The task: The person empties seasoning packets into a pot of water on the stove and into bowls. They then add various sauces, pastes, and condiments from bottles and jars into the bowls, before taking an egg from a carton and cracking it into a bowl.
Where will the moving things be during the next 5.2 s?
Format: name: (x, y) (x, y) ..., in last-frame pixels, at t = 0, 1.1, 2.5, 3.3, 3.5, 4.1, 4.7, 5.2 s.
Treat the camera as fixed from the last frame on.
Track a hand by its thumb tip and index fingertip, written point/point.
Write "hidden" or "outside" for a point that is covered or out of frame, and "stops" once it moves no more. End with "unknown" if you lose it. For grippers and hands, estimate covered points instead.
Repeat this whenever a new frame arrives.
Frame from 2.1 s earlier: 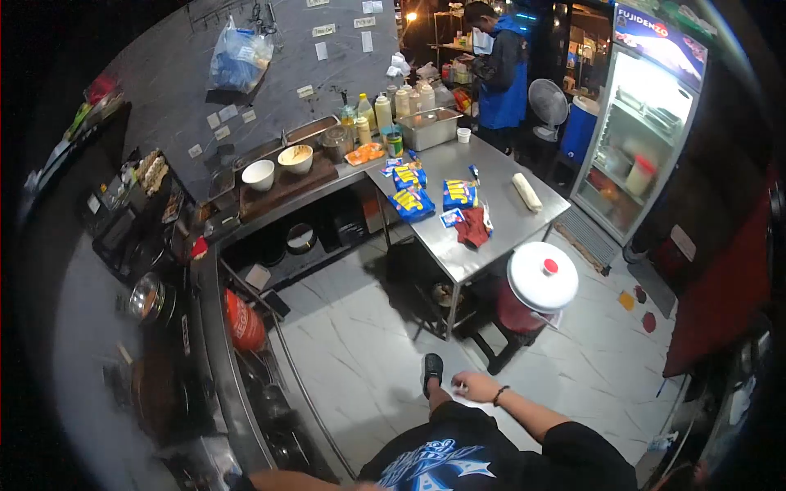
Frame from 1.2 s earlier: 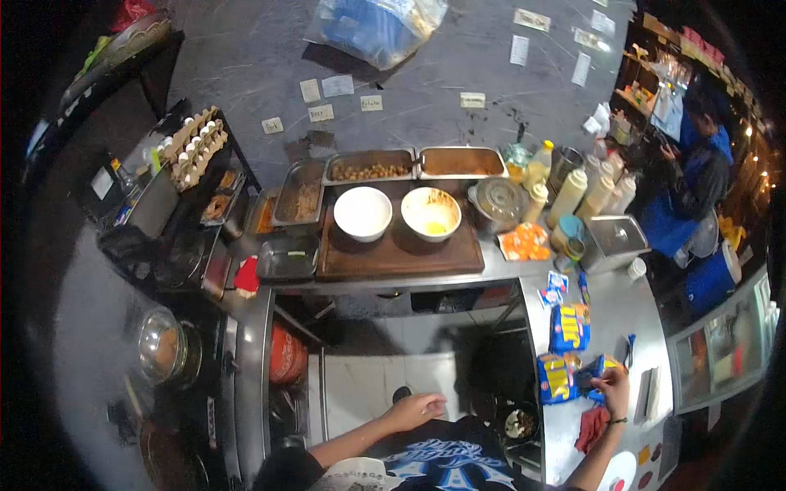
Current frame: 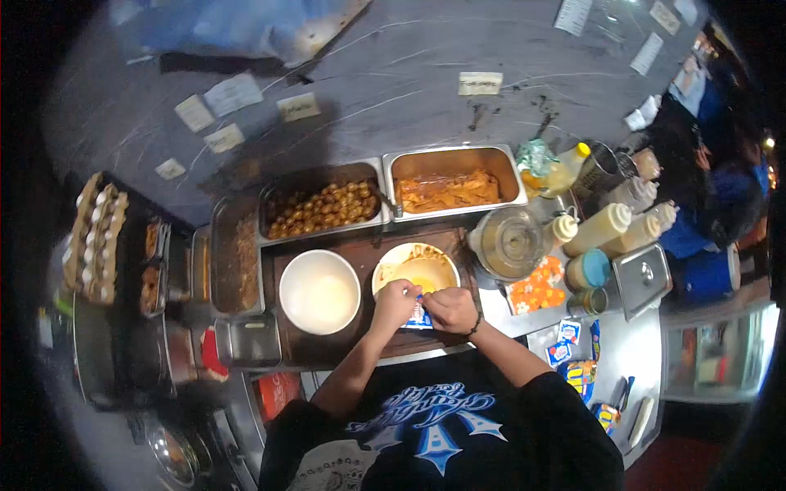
small blue seasoning packet: (419, 314) (407, 298) (412, 292) (409, 291) (411, 294) (430, 301) (464, 301) (473, 303)
left hand: (420, 286)/(415, 292) (409, 279)/(407, 278) (408, 281)/(405, 279) (413, 281)/(403, 254) (413, 280)/(405, 253) (408, 287)/(408, 261) (425, 298)/(419, 263) (435, 296)/(413, 274)
right hand: (430, 313)/(426, 303) (428, 287)/(435, 282) (442, 286)/(437, 283) (441, 286)/(440, 280) (438, 286)/(435, 280) (436, 290)/(435, 286) (442, 291)/(433, 287) (444, 297)/(439, 293)

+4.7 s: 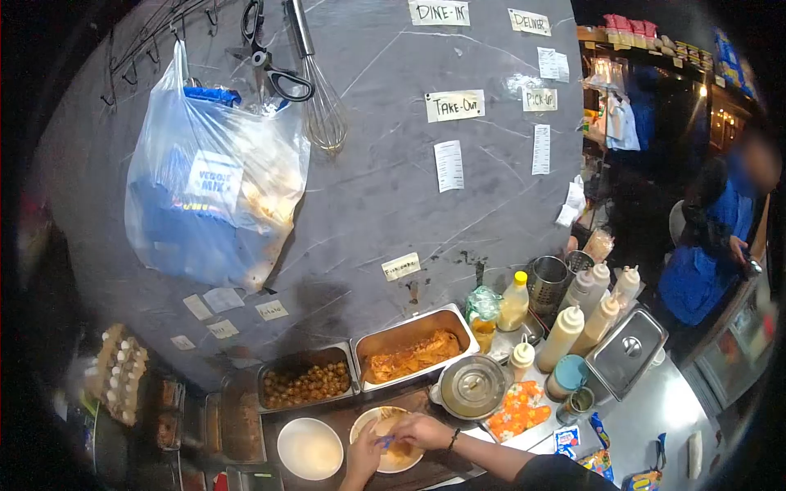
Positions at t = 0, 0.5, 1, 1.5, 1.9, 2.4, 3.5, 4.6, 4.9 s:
small blue seasoning packet: (384, 442) (389, 446) (386, 441) (385, 440) (360, 328) hidden hidden hidden hidden
translucent plastic bag of wrappers: (219, 187) (219, 187) (219, 187) (219, 187) (219, 187) (214, 187) (187, 209) (217, 211) (219, 203)
left hand: (388, 445)/(375, 420) (396, 443)/(377, 428) (386, 447)/(372, 429) (392, 450)/(363, 427) (335, 469)/(315, 448) (308, 484)/(307, 470) (287, 477)/(281, 465) (221, 286)/(235, 263) (225, 283)/(241, 264)
right hand: (404, 438)/(395, 437) (406, 443)/(401, 440) (406, 440)/(400, 436) (406, 441)/(400, 437) (381, 338)/(384, 314) (204, 90)/(199, 85) (150, 130)/(182, 115) (142, 206)/(184, 193) (142, 143)/(177, 144)

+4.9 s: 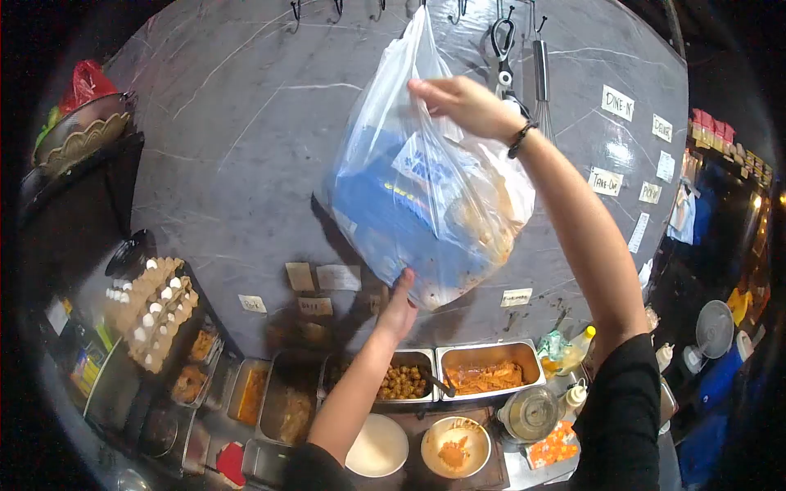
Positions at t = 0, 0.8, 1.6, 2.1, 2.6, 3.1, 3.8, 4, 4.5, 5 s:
small blue seasoning packet: hidden (576, 458) (580, 488) outside outside (367, 471) (371, 456) (374, 454) (370, 452) (377, 439)
translucent plastic bag of wrappers: (427, 190) (420, 255) stops
left hand: (407, 271)/(408, 255) (395, 342)/(397, 339) outside outside outside (372, 451)/(371, 456) (369, 441)/(365, 442) (368, 439)/(365, 443) (364, 436)/(365, 444) (355, 439)/(357, 433)
right hand: (409, 91)/(420, 112) (625, 321)/(628, 307) outside/(579, 490) outside outside (373, 462)/(375, 461) (378, 440)/(386, 436) (380, 445)/(389, 446) (368, 463)/(381, 451) (389, 447)/(390, 442)

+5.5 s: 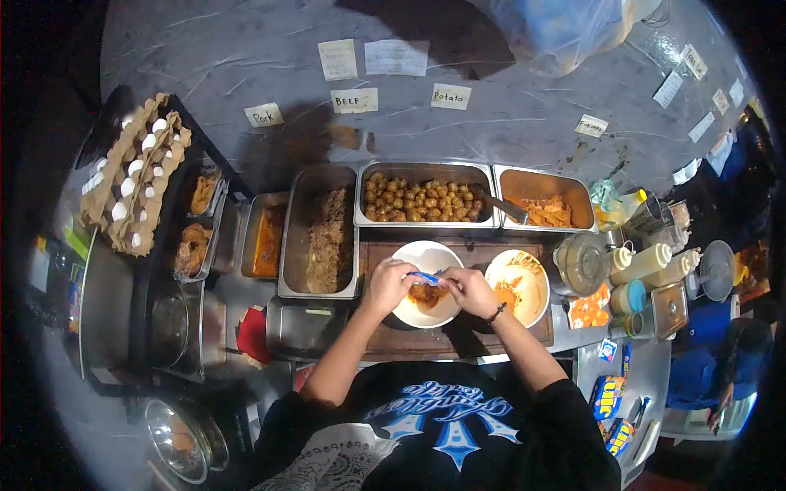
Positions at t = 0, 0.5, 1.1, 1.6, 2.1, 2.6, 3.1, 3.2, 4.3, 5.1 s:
small blue seasoning packet: (425, 277) (428, 280) (427, 280) (426, 281) (415, 281) (419, 279) (420, 274) (427, 277) (498, 207) hidden
translucent plastic bag of wrappers: (565, 29) (565, 29) (565, 29) (565, 29) (565, 29) (565, 29) (565, 29) (565, 29) (565, 29) outside
left hand: (421, 280)/(418, 273) (423, 286)/(421, 274) (420, 279)/(412, 273) (417, 280)/(405, 276) (396, 267)/(395, 263) (422, 282)/(409, 270) (424, 277)/(416, 270) (423, 276)/(414, 271) (393, 287)/(379, 266) (402, 321)/(394, 308)
right hand: (445, 282)/(443, 279) (449, 288)/(448, 280) (445, 287)/(446, 282) (442, 293)/(448, 283) (442, 292)/(450, 289) (441, 293)/(441, 281) (443, 286)/(444, 281) (442, 289)/(441, 275) (527, 216)/(525, 212) unknown

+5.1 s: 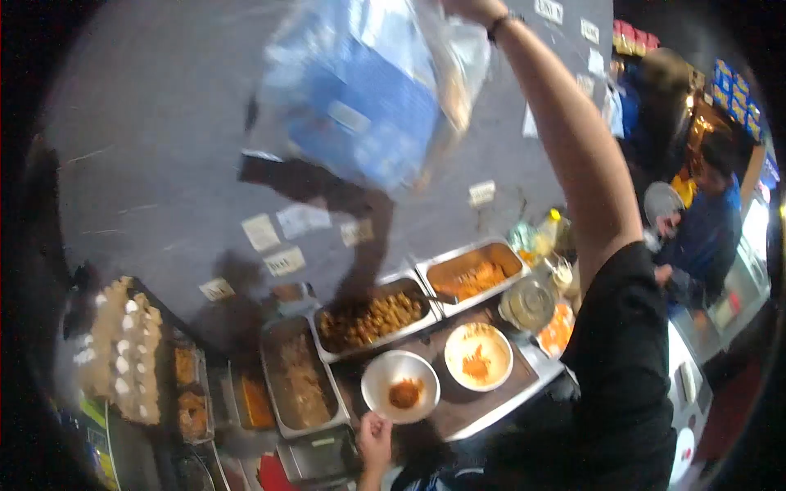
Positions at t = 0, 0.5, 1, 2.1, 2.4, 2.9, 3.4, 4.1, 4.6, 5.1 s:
translucent plastic bag of wrappers: (368, 92) (367, 117) stops
round clear glass lid: (529, 303) (529, 303) (541, 298) (460, 365) (442, 368) (370, 387) (343, 417) (410, 378) (429, 377) (412, 368)
metal fork: hidden hidden hidden hidden (531, 311) (495, 333) (425, 376) (535, 302) (521, 309) (505, 339)
left hand: (391, 421)/(380, 414) (507, 360)/(505, 342) (555, 323)/(554, 297) (448, 385)/(448, 367) (420, 389)/(431, 371) (344, 428)/(357, 398) (323, 454)/(328, 428) (389, 410)/(396, 388) (416, 405)/(417, 384) (393, 400)/(395, 380)
right hand: outside (560, 326)/(560, 311) (580, 323)/(579, 315) (523, 305)/(523, 306) (544, 306)/(542, 307) (519, 328)/(511, 326) (458, 368)/(444, 365) (551, 298)/(552, 299) (531, 305)/(533, 305) (535, 341)/(524, 333)

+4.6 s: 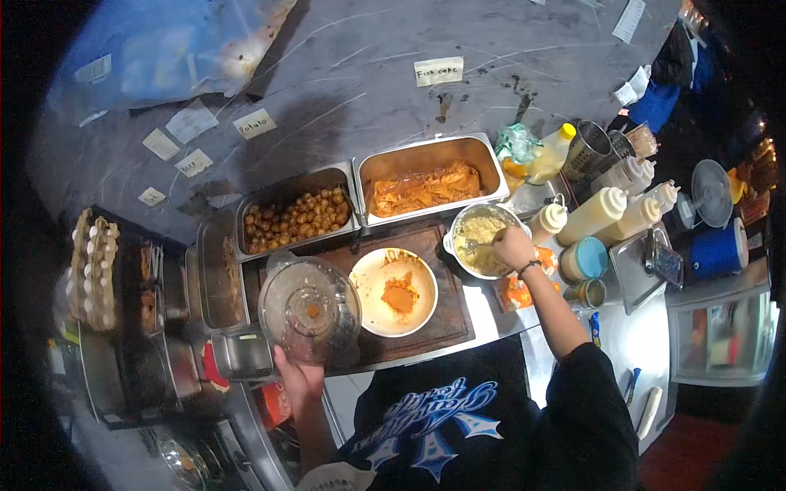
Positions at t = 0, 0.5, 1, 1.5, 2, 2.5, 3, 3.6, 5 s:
round clear glass lid: (309, 311) (297, 294) (390, 314) (492, 243) (480, 252) stops
metal fork: (481, 243) (428, 285) (483, 242) hidden hidden hidden hidden hidden hidden
glass sauce bottle with yellow cap: hidden hidden hidden hidden (71, 357) (71, 357) (71, 339) hidden (349, 379)
left hand: (272, 344)/(290, 316) (256, 331)/(275, 304) (373, 362)/(365, 317) (496, 293)/(504, 252) (427, 383)/(420, 342) (177, 468)/(167, 459) unknown
right hand: (497, 242)/(501, 242) (468, 303)/(454, 287) (505, 271)/(504, 255) (536, 283)/(548, 271) (442, 283)/(437, 274) (121, 446)/(111, 434) (78, 350)/(64, 319) unknown

